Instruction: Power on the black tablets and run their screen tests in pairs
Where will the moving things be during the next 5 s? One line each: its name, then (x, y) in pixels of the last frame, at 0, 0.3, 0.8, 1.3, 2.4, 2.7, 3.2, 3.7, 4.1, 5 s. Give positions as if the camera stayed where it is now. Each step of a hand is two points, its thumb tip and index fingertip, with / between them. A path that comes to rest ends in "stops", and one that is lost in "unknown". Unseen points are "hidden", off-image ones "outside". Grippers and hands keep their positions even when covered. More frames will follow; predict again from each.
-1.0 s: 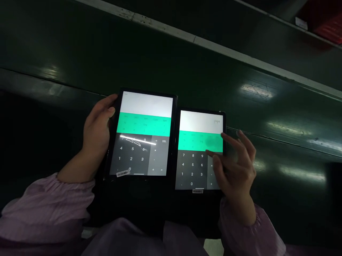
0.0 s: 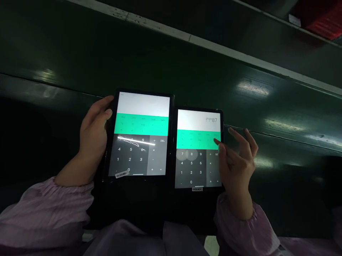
black tablet: (140, 135) (141, 134) (142, 137) (144, 137) (148, 137) stops
black tablet: (198, 149) (198, 149) (198, 149) (198, 149) (198, 149) (198, 149) (198, 149) (205, 151) (203, 153) (198, 152)
left hand: (113, 110)/(111, 97) (112, 109)/(112, 98) (105, 111)/(114, 102) (118, 121)/(120, 103) (124, 135)/(122, 104) (122, 132)/(122, 103) (119, 121)/(120, 99) (125, 110)/(122, 92) (120, 107)/(122, 93) (130, 117)/(123, 92)
right hand: (218, 144)/(209, 141) (221, 142)/(211, 141) (163, 136)/(159, 133) (153, 132)/(154, 128) (158, 130)/(158, 130) (159, 130)/(158, 128) (197, 132)/(195, 131) (226, 133)/(219, 135) (227, 137)/(222, 140) (210, 145)/(200, 142)

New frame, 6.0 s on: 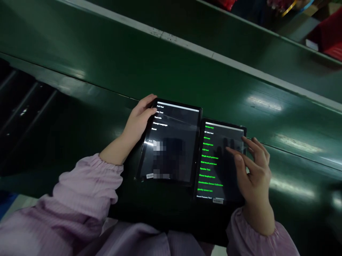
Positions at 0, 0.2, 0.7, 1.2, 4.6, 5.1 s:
black tablet: (170, 142) (170, 141) (170, 141) (170, 141) (272, 169) (272, 169)
right hand: (236, 154)/(225, 148) (232, 154)/(221, 149) (231, 153)/(221, 147) (229, 154)/(219, 147) (223, 158)/(226, 143) (194, 166)/(207, 140)

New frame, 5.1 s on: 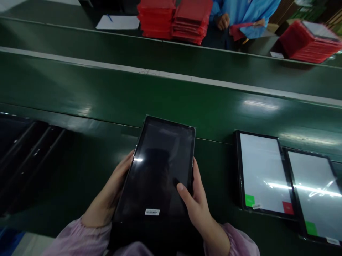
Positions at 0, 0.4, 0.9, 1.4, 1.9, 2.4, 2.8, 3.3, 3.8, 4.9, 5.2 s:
black tablet with wrinkled film: hidden (126, 166) (125, 166) (126, 166) (122, 166) (139, 162) (154, 156) stops
black tablet: (159, 171) (180, 175) (190, 172) (191, 171) (191, 172) (191, 171) (205, 166) stops
right hand: (178, 180)/(190, 152) (203, 172)/(206, 154) (204, 158)/(209, 145) (206, 151)/(209, 141) (208, 173)/(214, 156) (208, 172)/(213, 153) (192, 171)/(191, 169) (220, 174)/(212, 172) (199, 184)/(189, 180) (223, 180)/(212, 182) (206, 180)/(196, 171)

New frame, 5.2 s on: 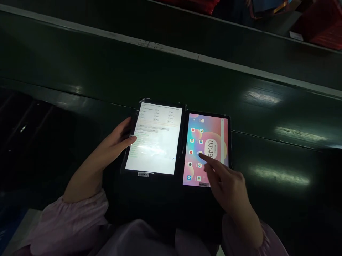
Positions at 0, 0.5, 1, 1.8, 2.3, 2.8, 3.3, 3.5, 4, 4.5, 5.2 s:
right hand: (206, 162)/(196, 154) (203, 154)/(196, 147) (209, 153)/(201, 145) (210, 157)/(199, 155) (216, 171)/(214, 185) (220, 170)/(216, 183) (224, 168)/(215, 173) (225, 168)/(214, 169) (229, 168)/(215, 158) (227, 168)/(214, 162) (224, 169)/(210, 164)

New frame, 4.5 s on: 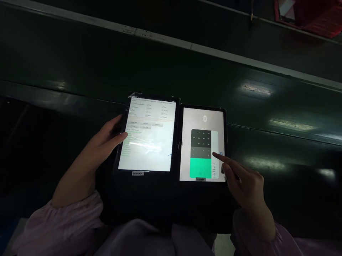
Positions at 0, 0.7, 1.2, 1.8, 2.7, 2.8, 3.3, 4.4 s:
left hand: (130, 130)/(124, 114) (127, 131)/(124, 116) (139, 164)/(121, 119) (133, 144)/(115, 119) (132, 139)/(118, 121) (131, 139)/(119, 120) (130, 138)/(119, 119) (127, 137)/(121, 122)
right hand: (224, 162)/(211, 156) (222, 163)/(207, 158) (230, 162)/(215, 165) (226, 157)/(214, 158) (201, 186)/(203, 200) (195, 188)/(199, 204) (197, 189)/(199, 208) (206, 127)/(196, 124)

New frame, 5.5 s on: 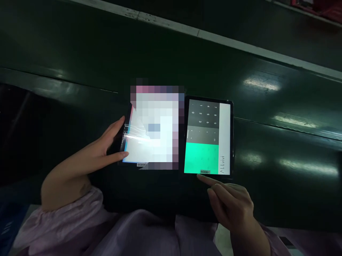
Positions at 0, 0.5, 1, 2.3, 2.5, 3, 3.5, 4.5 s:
left hand: (132, 149)/(120, 114) (132, 147)/(120, 117) (132, 144)/(122, 113) (132, 142)/(126, 112) (134, 129)/(128, 108) (127, 115)/(129, 103) (132, 115)/(131, 99) (136, 126)/(131, 98)
right hand: (210, 187)/(206, 201) (229, 168)/(218, 179) (227, 152)/(214, 144) (214, 181)/(203, 190) (212, 179)/(197, 176) (164, 131)/(162, 123) (168, 126)/(165, 119) (161, 137)/(156, 129)

